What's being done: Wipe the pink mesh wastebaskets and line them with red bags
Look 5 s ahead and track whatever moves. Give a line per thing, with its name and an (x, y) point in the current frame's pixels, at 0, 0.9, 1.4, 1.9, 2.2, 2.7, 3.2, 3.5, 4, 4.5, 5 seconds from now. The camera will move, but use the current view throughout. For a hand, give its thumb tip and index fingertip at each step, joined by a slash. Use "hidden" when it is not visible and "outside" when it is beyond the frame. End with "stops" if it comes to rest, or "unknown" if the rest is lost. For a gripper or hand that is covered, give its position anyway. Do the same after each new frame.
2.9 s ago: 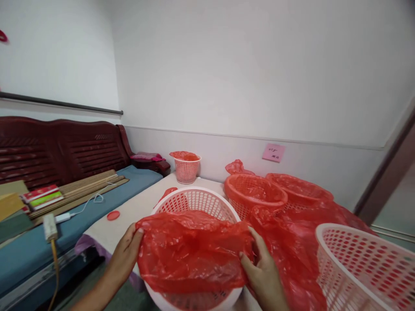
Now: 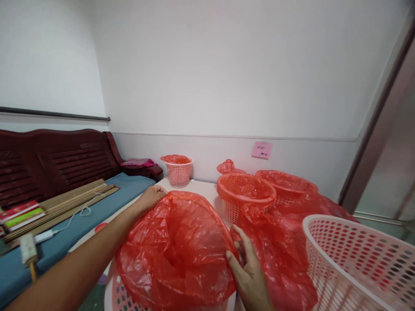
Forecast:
pink mesh wastebasket: (172, 263) (175, 261) (177, 261) (178, 261) (185, 261) (185, 259) (187, 254) (187, 245) (185, 248) (187, 250) (182, 249)
empty red plastic bag: (177, 251) (179, 244) (179, 244) (179, 240) (184, 236) (182, 236) (186, 230) (186, 220) (185, 223) (186, 225) (181, 219)
left hand: (170, 190)/(167, 196) (170, 186)/(169, 186) (173, 188)/(173, 192) (167, 185)/(165, 190) (157, 190)/(153, 200) unknown
right hand: (229, 247)/(234, 227) (231, 236)/(224, 228) (230, 235)/(228, 224) (226, 234)/(224, 237) (230, 233)/(226, 234) (230, 235)/(227, 234) (229, 231)/(226, 234) (225, 218)/(225, 223) (224, 222)/(224, 225) (226, 224)/(225, 226) (227, 230)/(225, 234)

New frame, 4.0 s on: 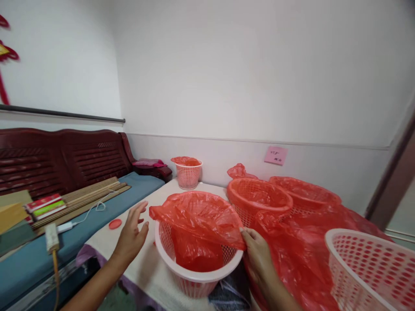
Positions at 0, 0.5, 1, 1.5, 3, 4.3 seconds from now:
left hand: (151, 219)/(148, 204) (159, 258)/(161, 252) (150, 238)/(153, 216) (152, 221)/(161, 205) (156, 254)/(158, 252) (162, 255)/(157, 257)
right hand: (239, 228)/(237, 231) (241, 230)/(239, 232) (243, 237)/(239, 240) (240, 249)/(232, 238) (233, 253)/(229, 257) (230, 261)/(225, 263)

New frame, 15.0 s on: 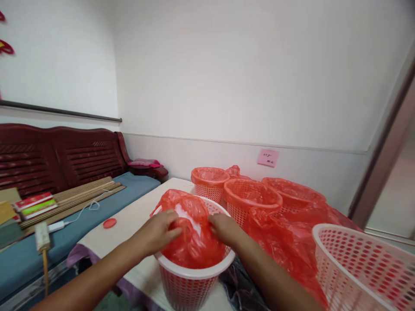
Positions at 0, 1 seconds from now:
red bag with white trash: (189, 230) (185, 253)
left hand: (181, 227)/(175, 230) (194, 215)/(197, 216)
right hand: (211, 226)/(209, 223) (190, 235)/(188, 213)

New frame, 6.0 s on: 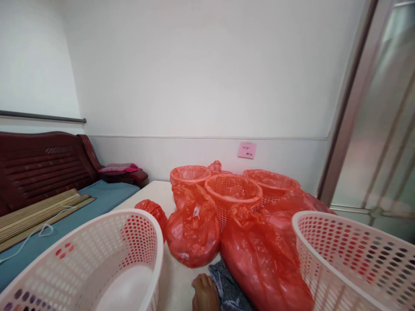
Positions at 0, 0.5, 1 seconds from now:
right hand: (194, 287)/(196, 275) (190, 290)/(193, 285) (191, 288)/(193, 276)

